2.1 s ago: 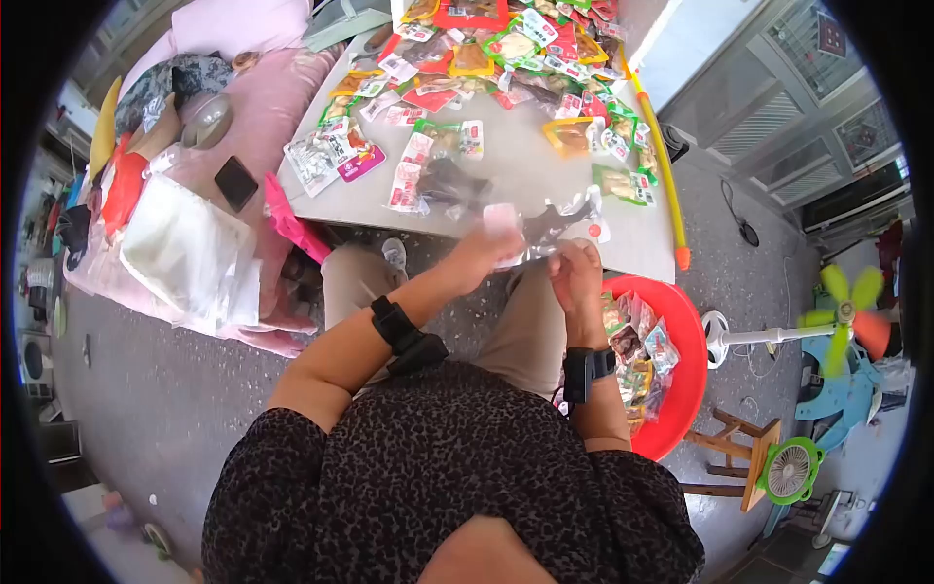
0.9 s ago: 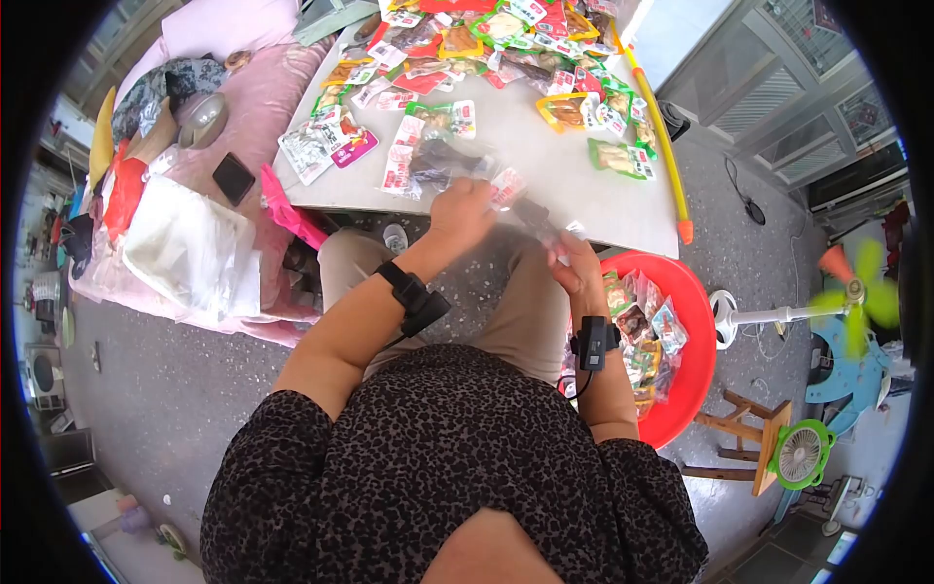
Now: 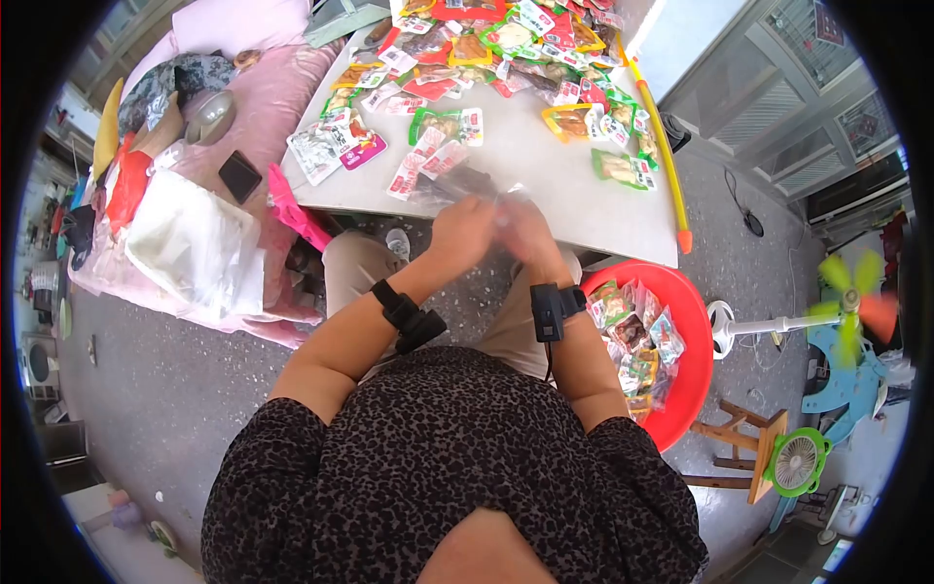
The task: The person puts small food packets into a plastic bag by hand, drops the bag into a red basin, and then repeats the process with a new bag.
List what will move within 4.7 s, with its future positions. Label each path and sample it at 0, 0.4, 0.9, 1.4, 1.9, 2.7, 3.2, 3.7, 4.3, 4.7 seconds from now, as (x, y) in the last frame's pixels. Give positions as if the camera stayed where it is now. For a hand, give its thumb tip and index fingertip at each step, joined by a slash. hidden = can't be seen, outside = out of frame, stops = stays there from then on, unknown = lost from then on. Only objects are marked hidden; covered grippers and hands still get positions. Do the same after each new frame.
clear packet of dark meat with pink label: (467, 178) (452, 169) (442, 160) (443, 159) hidden hidden hidden hidden hidden hidden
clear plastic bag of dark meat packets: (441, 177) (437, 175) (435, 172) (435, 170) (435, 210) (473, 284) (642, 317) (643, 345) (611, 322) (616, 340)
left hand: (488, 221)/(493, 212) (483, 224)/(489, 220) (463, 240)/(471, 216) (451, 227)/(462, 209) (411, 162)/(427, 158) (464, 242)/(472, 236) (384, 241)/(385, 229) (368, 248)/(368, 238) (366, 247)/(364, 238) (325, 246)/(321, 236)
right hand: (504, 202)/(498, 201) (500, 207)/(498, 208) (521, 207)/(520, 202) (524, 200)/(526, 194) (498, 205)/(513, 161) (495, 281)/(501, 280) (670, 330)/(669, 337) (667, 363)/(668, 366) (602, 310)/(602, 307) (526, 273)/(527, 261)

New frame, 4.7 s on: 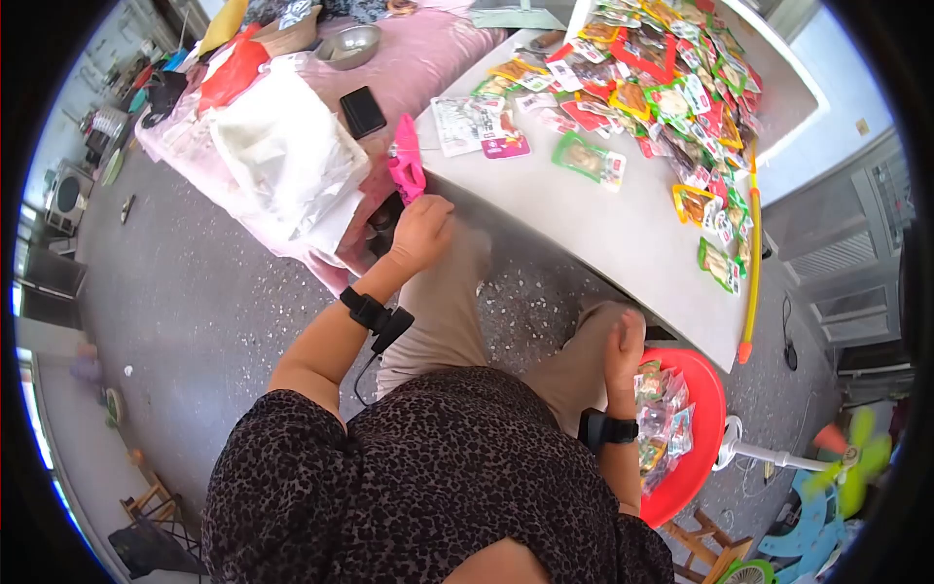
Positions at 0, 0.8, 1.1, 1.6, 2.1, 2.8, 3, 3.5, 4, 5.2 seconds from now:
clear plastic bag for green packets: hidden hidden (284, 138) (483, 194) (521, 164) (551, 179) (546, 178) (562, 182) (572, 192) (576, 188)
green-edged food packet: (590, 161) (590, 161) (590, 161) (590, 161) (590, 161) (590, 161) (586, 160) (633, 209) (619, 225) (585, 201)
left hand: (447, 221)/(447, 208) (294, 158)/(292, 162) (286, 144)/(288, 146) (517, 227)/(516, 223) (534, 210)/(531, 208) (554, 204)/(548, 203) (554, 204)/(548, 203) (577, 207)/(570, 206) (590, 224)/(587, 220) (606, 243)/(603, 239)
right hand: (616, 328)/(622, 318) (599, 325)/(603, 317) (599, 324)/(602, 316) (550, 249)/(549, 243) (569, 233)/(562, 234) (624, 174)/(629, 175) (608, 174)/(610, 169) (661, 220)/(658, 214) (643, 233)/(641, 230) (616, 228)/(608, 231)

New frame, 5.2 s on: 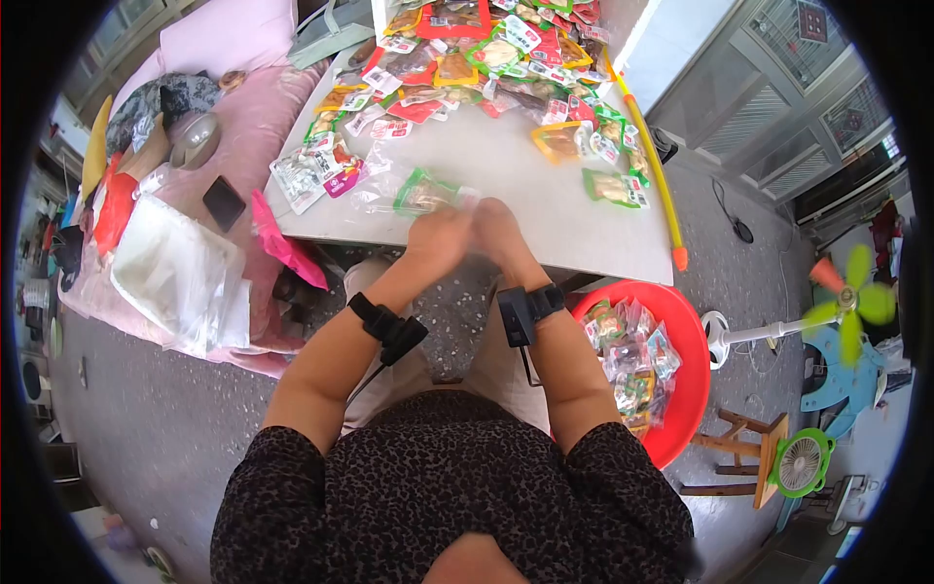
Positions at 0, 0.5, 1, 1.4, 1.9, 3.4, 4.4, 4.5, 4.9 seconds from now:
clear plastic bag for green packets: (412, 190) (424, 186) (422, 181) (421, 181) (422, 181) (428, 192) stops
green-edged food packet: (433, 196) (433, 183) (432, 174) (429, 170) (427, 177) (428, 190) stops
green-edged food packet: (635, 152) (635, 152) (635, 152) (623, 136) (631, 163) (525, 271) (531, 215) (533, 215) (509, 228)
left hand: (465, 227)/(461, 226) (460, 224)/(455, 222) (454, 225)/(449, 226) (453, 228)/(450, 226) (453, 227)/(447, 227) (480, 253)/(473, 235) (459, 226)/(455, 230) stops
right hand: (473, 207)/(467, 213) (463, 212)/(464, 212) (625, 155)/(635, 151) (628, 166)/(635, 161) (646, 168)/(649, 168) (549, 272)/(544, 260) (554, 224)/(554, 213) (556, 225)/(556, 214) (530, 233)/(528, 220)

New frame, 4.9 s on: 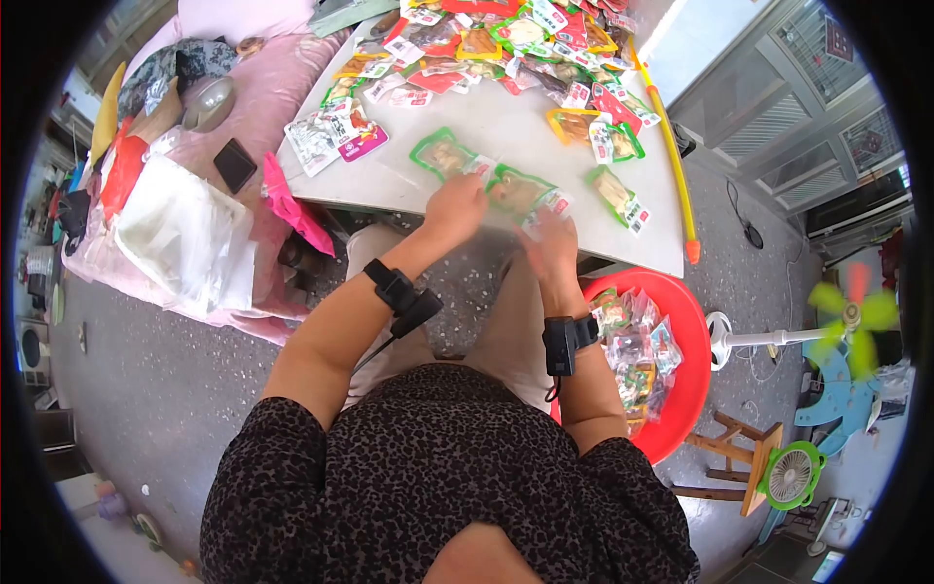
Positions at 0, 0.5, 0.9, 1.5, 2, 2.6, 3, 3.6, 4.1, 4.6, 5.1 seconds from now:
clear plastic bag for green packets: (445, 162) (434, 161) (434, 162) (435, 168) (429, 163) (424, 163) (432, 161) (430, 161) (429, 164) stops
green-edged food packet: (451, 158) (437, 158) (437, 158) (421, 158) (418, 143) (426, 143) (428, 140) (425, 141) (422, 142) (424, 146) hidden
green-edged food packet: (527, 197) (547, 178) (514, 194) (460, 173) (436, 170) (421, 171) (423, 173) (419, 170) (418, 174) (415, 174) (405, 180)
green-edged food packet: (616, 142) (616, 142) (616, 142) (616, 142) (616, 142) (616, 142) (616, 135) (628, 140) (579, 183) (513, 194) (450, 174)
left hand: (479, 191)/(476, 190) (472, 187)/(470, 187) (472, 187)/(471, 188) (479, 205)/(475, 201) (471, 214)/(469, 207) (465, 206)/(462, 204) (468, 208)/(462, 205) (471, 211)/(467, 210) (464, 204)/(461, 204) (467, 205)/(463, 203) (472, 215)/(472, 209)
right hand: (546, 208)/(545, 195) (559, 196)/(560, 182) (530, 204)/(524, 190) (486, 199)/(488, 199) (474, 182)/(470, 183) (502, 177)/(496, 175) (591, 139)/(614, 125) (631, 145)/(636, 144) (602, 196)/(597, 182) (536, 198)/(531, 188) (486, 189)/(479, 184)

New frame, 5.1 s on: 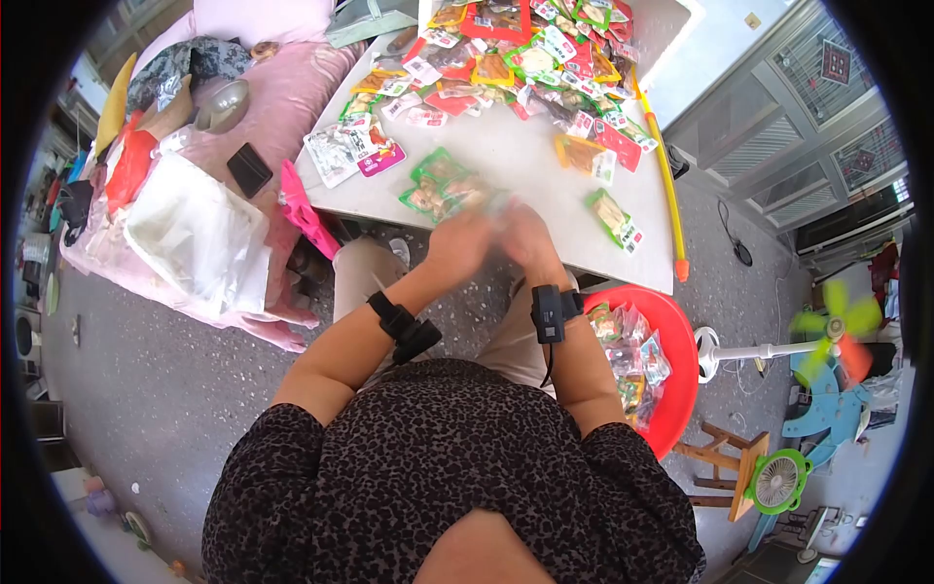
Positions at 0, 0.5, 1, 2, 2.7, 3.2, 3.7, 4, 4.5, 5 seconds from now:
clear plastic bag for green packets: (445, 188) (448, 190) (450, 190) (466, 253) (494, 242) (496, 319) (610, 336) (629, 367) (612, 417) (619, 393)
green-edged food packet: (467, 196) (453, 182) (455, 181) hidden hidden hidden hidden hidden hidden hidden
left hand: (488, 235)/(489, 229) (482, 238)/(481, 235) (472, 253)/(474, 235) (448, 208)/(452, 210) (462, 208)/(462, 212) (488, 281)/(488, 282) (425, 267)/(429, 260) (382, 274)/(383, 268) stops
right hand: (500, 212)/(493, 206) (476, 192)/(466, 186) (476, 216)/(471, 206) (519, 211)/(525, 179) (549, 221)/(549, 219) (509, 301)/(513, 294) (633, 336)/(631, 336) (641, 368)/(640, 373) (622, 421)/(623, 428) (595, 378)/(595, 376)

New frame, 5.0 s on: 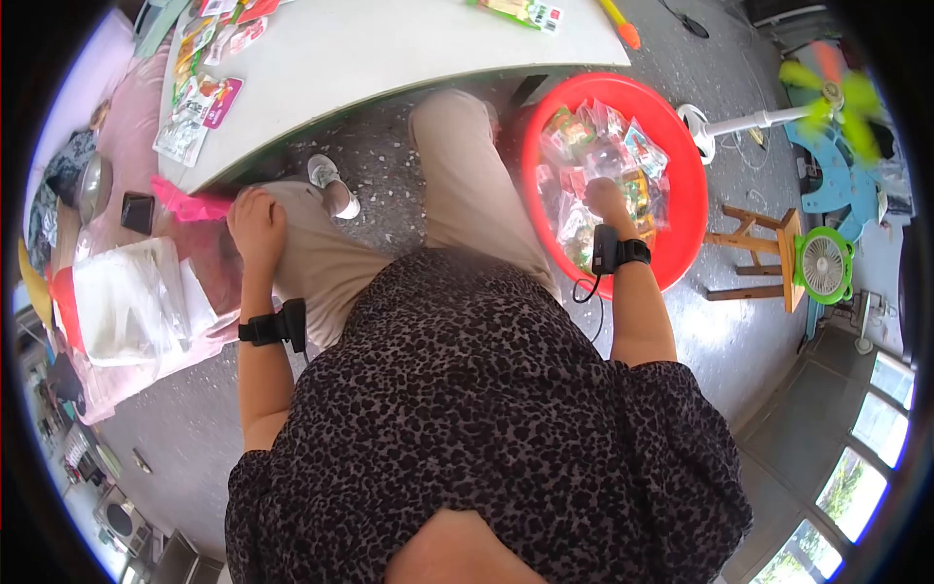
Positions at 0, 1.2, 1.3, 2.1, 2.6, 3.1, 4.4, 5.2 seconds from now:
empty clear plastic bag: hidden (129, 317) (129, 317) (233, 176) (276, 191) (280, 201) (275, 191) (173, 121)
left hand: (275, 206)/(272, 200) (137, 300)/(136, 302) (134, 302)/(136, 305) (275, 161)/(282, 169) (309, 173)/(323, 167) (316, 178)/(321, 176) (300, 185)/(301, 188) (241, 114)/(236, 103)
right hand: (586, 190)/(584, 188) (418, 132)/(414, 121) (419, 131)/(415, 119) (308, 153)/(303, 148) (325, 162)/(321, 164) (328, 163)/(321, 168) (335, 143)/(332, 151) (298, 76)/(297, 84)

